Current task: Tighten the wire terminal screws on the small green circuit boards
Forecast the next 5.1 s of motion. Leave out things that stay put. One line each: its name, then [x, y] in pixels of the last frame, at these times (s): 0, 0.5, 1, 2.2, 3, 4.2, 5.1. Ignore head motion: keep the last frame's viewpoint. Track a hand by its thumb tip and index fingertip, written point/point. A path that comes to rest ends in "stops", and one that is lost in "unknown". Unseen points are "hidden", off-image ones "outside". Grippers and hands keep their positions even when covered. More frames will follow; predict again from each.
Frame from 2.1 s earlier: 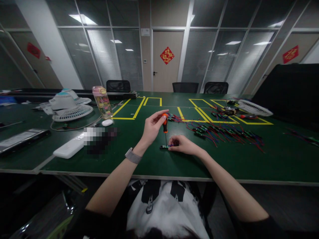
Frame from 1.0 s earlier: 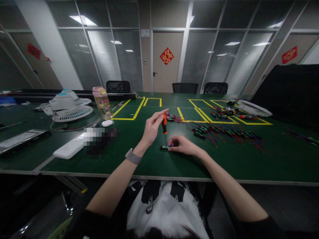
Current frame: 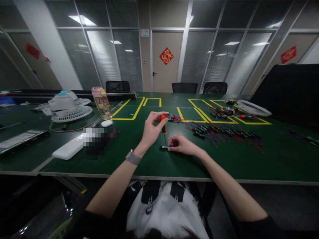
left hand: [167, 118]/[169, 113] [165, 117]/[169, 110] [166, 118]/[171, 111] [172, 125]/[172, 114] [166, 117]/[170, 110] [168, 119]/[169, 113] [168, 119]/[168, 112]

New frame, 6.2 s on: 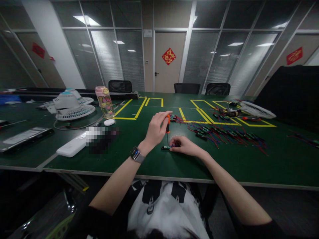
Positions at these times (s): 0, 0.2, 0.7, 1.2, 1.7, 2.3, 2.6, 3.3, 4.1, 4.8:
left hand: [168, 119]/[173, 113] [164, 114]/[170, 110] [172, 123]/[175, 113] [173, 124]/[177, 115] [169, 117]/[175, 112] [170, 118]/[175, 110] [171, 119]/[174, 111] [172, 119]/[175, 111] [171, 119]/[173, 117] [167, 117]/[174, 112]

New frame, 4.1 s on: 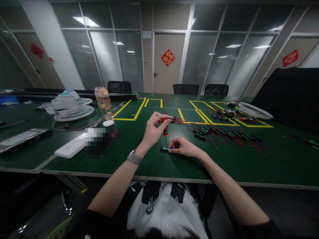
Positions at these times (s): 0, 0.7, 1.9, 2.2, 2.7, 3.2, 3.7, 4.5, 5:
left hand: [169, 120]/[172, 118] [166, 118]/[173, 113] [171, 122]/[171, 117] [167, 118]/[173, 112] [168, 118]/[172, 112] stops

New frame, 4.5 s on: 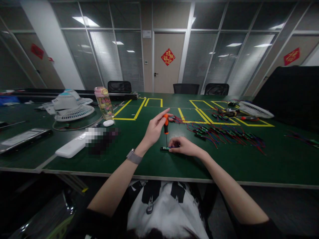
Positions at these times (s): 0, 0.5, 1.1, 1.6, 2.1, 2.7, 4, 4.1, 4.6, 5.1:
left hand: [166, 118]/[171, 109] [165, 117]/[171, 111] [168, 119]/[170, 110] [165, 117]/[171, 110] [165, 116]/[171, 110] [168, 118]/[170, 110] [168, 119]/[171, 115] [165, 117]/[171, 111] [167, 117]/[172, 111] [167, 119]/[173, 110]

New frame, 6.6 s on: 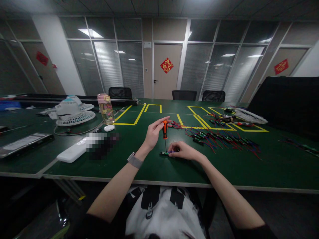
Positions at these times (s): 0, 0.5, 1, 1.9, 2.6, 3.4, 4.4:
left hand: [164, 123]/[169, 117] [166, 123]/[171, 117] [166, 123]/[171, 118] [169, 125]/[171, 119] [168, 124]/[172, 119] [168, 125]/[171, 118] [170, 127]/[173, 120]

